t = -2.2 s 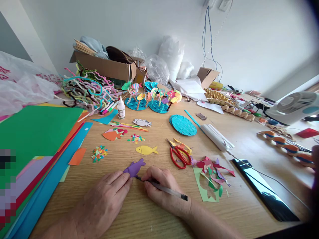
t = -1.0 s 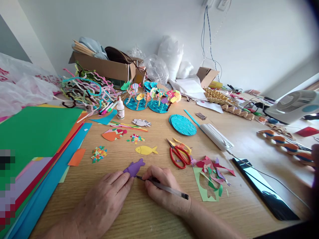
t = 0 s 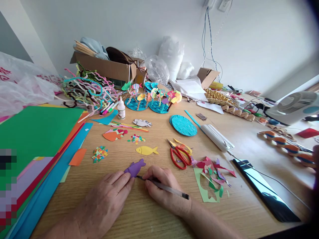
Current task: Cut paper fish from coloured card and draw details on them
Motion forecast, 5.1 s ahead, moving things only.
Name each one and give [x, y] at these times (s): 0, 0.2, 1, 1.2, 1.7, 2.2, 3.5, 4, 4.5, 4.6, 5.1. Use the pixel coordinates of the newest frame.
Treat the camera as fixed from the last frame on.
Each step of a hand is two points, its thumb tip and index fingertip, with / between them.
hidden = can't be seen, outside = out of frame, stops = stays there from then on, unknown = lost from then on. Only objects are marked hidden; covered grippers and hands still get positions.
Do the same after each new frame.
black-tipped pen: [163, 187] [162, 187] [163, 187] [167, 184] [168, 177] [162, 181] [149, 167] stops
left hand: [126, 187]/[135, 180] [126, 188]/[135, 180] [125, 186]/[135, 180] [124, 188]/[135, 181] [120, 176]/[128, 172] [118, 174]/[125, 174] [121, 172]/[127, 170] [127, 172]/[131, 166] [126, 172]/[132, 170] [126, 171]/[131, 170] [125, 171]/[134, 169]
right hand: [149, 183]/[144, 183] [148, 184]/[143, 184] [150, 183]/[146, 184] [152, 180]/[148, 182] [151, 167]/[146, 171] [156, 180]/[146, 169] [145, 170]/[138, 161] stops

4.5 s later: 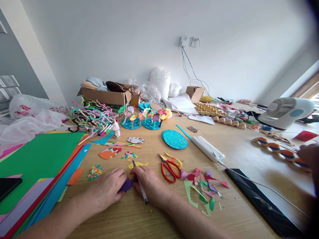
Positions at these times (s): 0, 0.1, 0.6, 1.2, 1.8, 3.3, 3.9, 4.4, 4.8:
black-tipped pen: [140, 182] [140, 182] [140, 181] [139, 184] [141, 184] [155, 163] [150, 171] [148, 174] [153, 167]
purple paper fish: [127, 185] [127, 185] [127, 183] [125, 192] [129, 189] [140, 166] [140, 165] [142, 161] [143, 158]
left hand: [118, 189]/[124, 187] [118, 187]/[124, 187] [117, 188]/[127, 185] [111, 204]/[123, 191] [115, 191]/[122, 193] [124, 169]/[136, 163] [130, 186]/[134, 173] [138, 182]/[141, 171] [121, 162]/[128, 155]
right hand: [135, 185]/[130, 175] [134, 187]/[130, 176] [136, 186]/[130, 175] [135, 189]/[129, 179] [137, 189]/[132, 179] [147, 163]/[148, 157] [147, 166]/[144, 163] [146, 169]/[143, 169] [148, 160]/[146, 161]

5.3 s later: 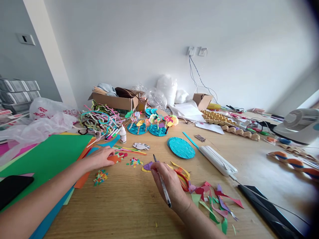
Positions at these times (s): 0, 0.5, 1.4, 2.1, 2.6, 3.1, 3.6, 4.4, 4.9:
black-tipped pen: [162, 181] [161, 181] [159, 182] [156, 183] [151, 190] [161, 186] [158, 200] [155, 204] [155, 205]
orange paper fish: [114, 158] [116, 158] [118, 161] [134, 191] [140, 196] [140, 196] [138, 195] [137, 192] [137, 192]
left hand: [111, 162]/[114, 157] [116, 158]/[117, 155] [117, 164]/[115, 161] [130, 193]/[133, 181] [124, 193]/[129, 200] [126, 203]/[136, 206] [126, 207]/[139, 205] [124, 212]/[138, 205] [124, 211]/[137, 204]
right hand: [154, 169]/[150, 172] [153, 171]/[149, 173] [152, 171]/[148, 173] [143, 183]/[144, 178] [146, 188]/[140, 184] [146, 180]/[143, 190] [147, 197]/[144, 199] [145, 200]/[142, 202] [145, 201]/[141, 201]

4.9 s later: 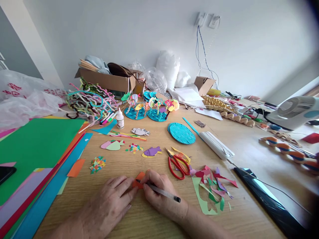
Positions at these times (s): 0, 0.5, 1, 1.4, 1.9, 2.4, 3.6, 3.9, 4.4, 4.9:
right hand: [147, 186]/[143, 187] [148, 187]/[145, 189] [151, 189]/[148, 192] [152, 190]/[149, 193] [149, 185]/[146, 188] [146, 186]/[144, 188] [150, 186]/[147, 188] [146, 185]/[144, 188] [149, 187]/[148, 190] [153, 189]/[150, 192]

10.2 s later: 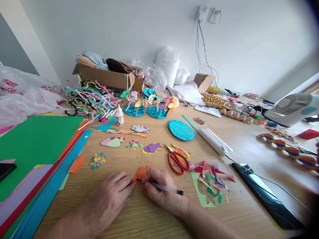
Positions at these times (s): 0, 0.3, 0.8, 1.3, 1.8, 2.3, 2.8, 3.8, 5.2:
black-tipped pen: [159, 187] [159, 187] [159, 186] [160, 186] [160, 186] [160, 186] [160, 186] [158, 176] [155, 175]
left hand: [128, 189]/[139, 187] [128, 189]/[138, 186] [128, 189]/[138, 187] [129, 188]/[138, 186] [128, 189]/[139, 186] [128, 188]/[138, 186] [128, 188]/[138, 187] [125, 186]/[138, 183] [137, 168]/[142, 168]
right hand: [148, 184]/[145, 186] [148, 183]/[145, 186] [148, 184]/[145, 186] [148, 184]/[146, 186] [148, 183]/[146, 185] [148, 183]/[146, 186] [148, 183]/[145, 186] [147, 180]/[142, 168] [147, 184]/[144, 165]

